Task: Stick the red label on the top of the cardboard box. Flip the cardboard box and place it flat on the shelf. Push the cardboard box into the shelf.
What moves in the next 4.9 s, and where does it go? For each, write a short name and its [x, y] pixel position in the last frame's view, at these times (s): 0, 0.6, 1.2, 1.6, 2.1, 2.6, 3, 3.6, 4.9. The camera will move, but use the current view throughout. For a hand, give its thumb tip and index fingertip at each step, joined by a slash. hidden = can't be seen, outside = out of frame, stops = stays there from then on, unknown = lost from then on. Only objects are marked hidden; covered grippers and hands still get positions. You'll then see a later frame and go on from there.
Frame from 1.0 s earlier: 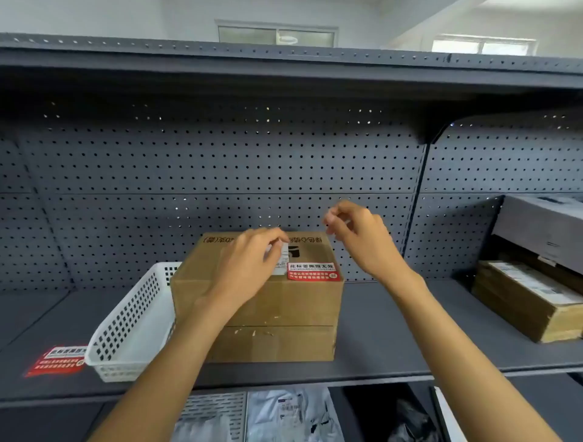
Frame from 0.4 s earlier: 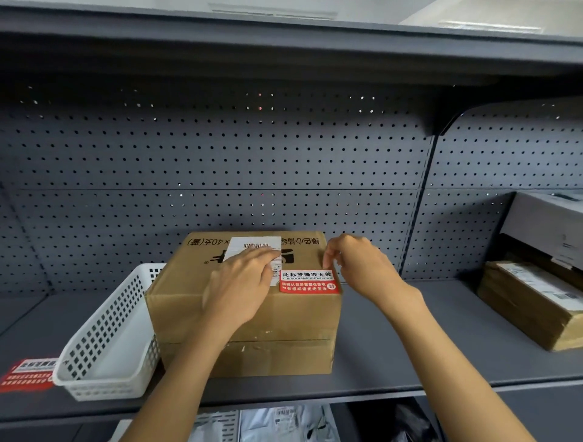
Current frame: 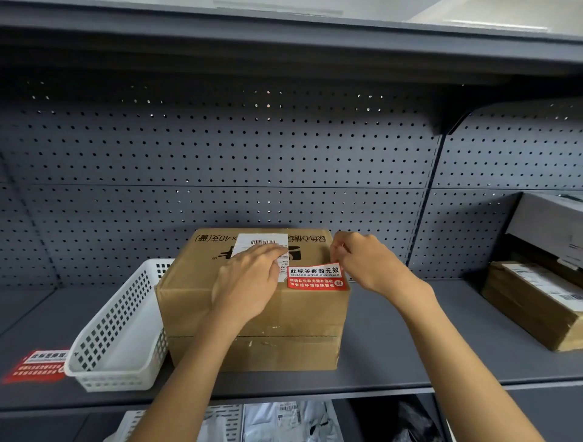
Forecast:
red and white label: [317, 277] [315, 262] [294, 312] [288, 290] [294, 254] [262, 291] [259, 290] [256, 288] [250, 261]
brown cardboard box: [256, 299] [256, 299] [257, 300] [261, 314] [269, 295] [272, 293] [269, 292] [269, 292] [269, 275]
left hand: [274, 255]/[285, 240] [274, 254]/[284, 240] [195, 296]/[179, 260] [192, 261]/[180, 231] [194, 242]/[187, 225] [194, 243]/[201, 219] [253, 264]/[222, 218] [254, 268]/[225, 221] [256, 267]/[234, 234]
right hand: [340, 247]/[335, 257] [333, 248]/[341, 251] [314, 292]/[323, 300] [309, 265]/[315, 278] [322, 231]/[323, 244] [287, 263]/[294, 273] [287, 261]/[294, 270] [286, 256]/[302, 247] [274, 263]/[298, 229]

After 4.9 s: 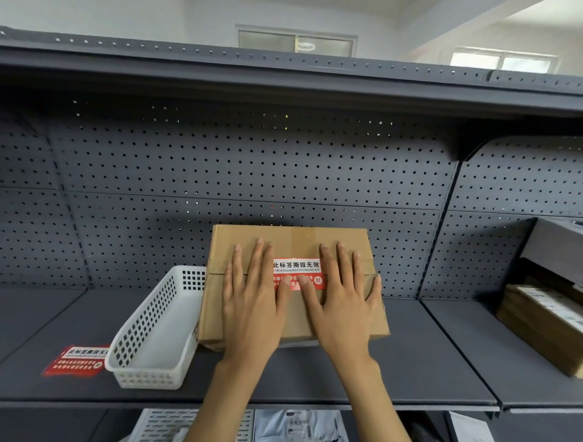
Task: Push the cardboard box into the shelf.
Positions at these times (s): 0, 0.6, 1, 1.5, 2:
brown cardboard box: [293, 286] [293, 286] [286, 304] [281, 322] [282, 325]
left hand: [287, 277]/[266, 246] [263, 279]/[253, 250] [241, 259]/[236, 246] [230, 259]/[232, 251] [284, 280]/[283, 255]
right hand: [304, 274]/[325, 244] [331, 274]/[338, 249] [345, 261]/[341, 259] [339, 266]/[337, 270] [327, 278]/[327, 273]

